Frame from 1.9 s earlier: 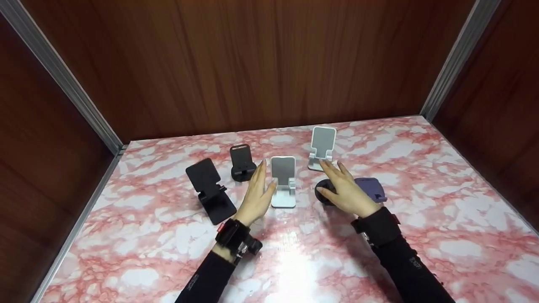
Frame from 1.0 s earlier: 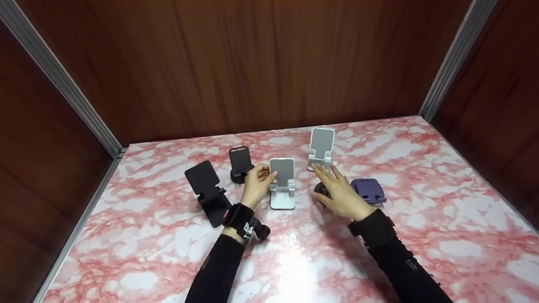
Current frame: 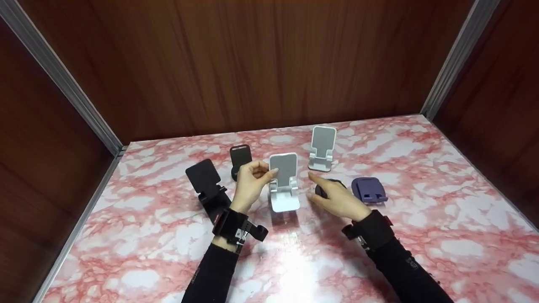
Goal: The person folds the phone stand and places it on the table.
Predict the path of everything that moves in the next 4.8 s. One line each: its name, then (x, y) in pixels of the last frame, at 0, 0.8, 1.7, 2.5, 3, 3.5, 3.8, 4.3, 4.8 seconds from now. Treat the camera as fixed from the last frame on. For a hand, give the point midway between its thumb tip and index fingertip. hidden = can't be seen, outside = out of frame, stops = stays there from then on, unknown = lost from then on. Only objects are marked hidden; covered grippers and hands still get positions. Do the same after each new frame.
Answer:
white folding phone stand: (284, 182) (291, 183) (285, 185) (287, 187) (292, 186) (295, 181) (297, 176) stops
left hand: (278, 169) (286, 166) (289, 165) (291, 165) (297, 172) (304, 170) (284, 154) (292, 168) (296, 171)
right hand: (313, 180) (300, 194) (297, 198) (298, 191) (306, 176) (305, 178) (308, 175) stops

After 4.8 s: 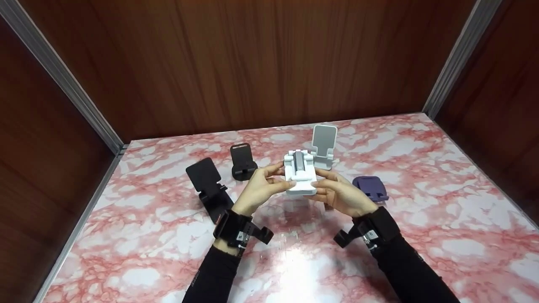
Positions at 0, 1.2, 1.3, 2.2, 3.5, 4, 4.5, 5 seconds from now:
white folding phone stand: (300, 173) (300, 168) (299, 168) (298, 189) (295, 194) stops
left hand: (296, 170) (294, 171) (293, 171) (295, 185) (287, 192) (293, 200) (291, 200) (287, 182)
right hand: (312, 174) (313, 174) (314, 173) (344, 154) (307, 207) (313, 201) (312, 205) (310, 204)

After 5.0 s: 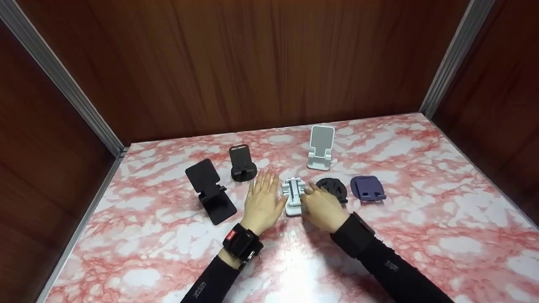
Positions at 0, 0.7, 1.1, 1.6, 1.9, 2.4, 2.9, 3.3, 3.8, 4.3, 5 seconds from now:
white folding phone stand: (320, 147) (320, 147) (320, 147) (320, 147) (320, 147) (321, 147) (319, 148) (318, 149) (302, 147) (296, 165) (296, 179)
left hand: (286, 182) (273, 179) unknown
right hand: (308, 204) (319, 170) (334, 158) (334, 147) (334, 142) (336, 139) (331, 140) (331, 141) (315, 140) (311, 156) (310, 168)

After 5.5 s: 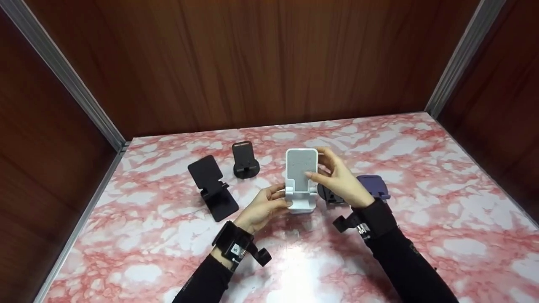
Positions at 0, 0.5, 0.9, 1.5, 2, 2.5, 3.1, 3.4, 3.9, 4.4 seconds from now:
left hand: (295, 191) (297, 193) (298, 194) (298, 194) (300, 194) (300, 193) (299, 191) (296, 188) (297, 181) (291, 177)
right hand: (310, 161) (307, 169) (307, 171) (309, 168) (309, 168) (313, 168) (311, 172) (308, 174) (306, 176) (305, 169)

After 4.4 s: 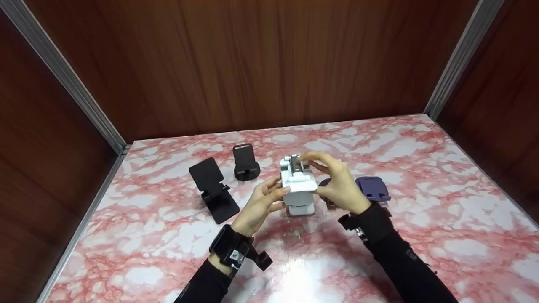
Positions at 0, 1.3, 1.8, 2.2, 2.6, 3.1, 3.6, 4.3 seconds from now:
white folding phone stand: (297, 178) (292, 172) (291, 172) (290, 172) (289, 172) (287, 174) (277, 185) (269, 195)
left hand: (292, 179) (285, 176) (284, 177) (284, 178) (284, 178) (278, 171) (261, 174) (250, 183)
right hand: (306, 171) (309, 175) (308, 174) (307, 174) (306, 174) (303, 175) (292, 186) (284, 192)

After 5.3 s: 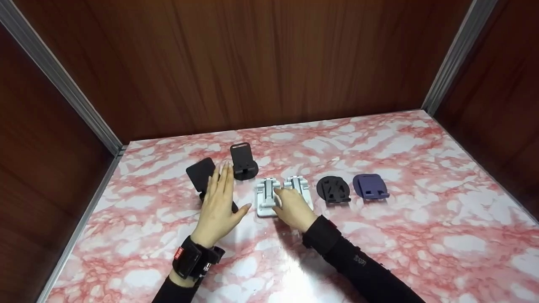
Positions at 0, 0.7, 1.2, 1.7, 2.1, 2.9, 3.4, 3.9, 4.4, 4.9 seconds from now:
black rectangular folding phone stand: (200, 177) (200, 177) (200, 177) (211, 191) (212, 191) (225, 190) (245, 190) (264, 177) (258, 179) (256, 181)
left hand: (245, 184) (217, 172) (197, 168) (201, 174) (200, 175) (213, 170) (233, 166) (251, 152) (256, 153) (256, 156)

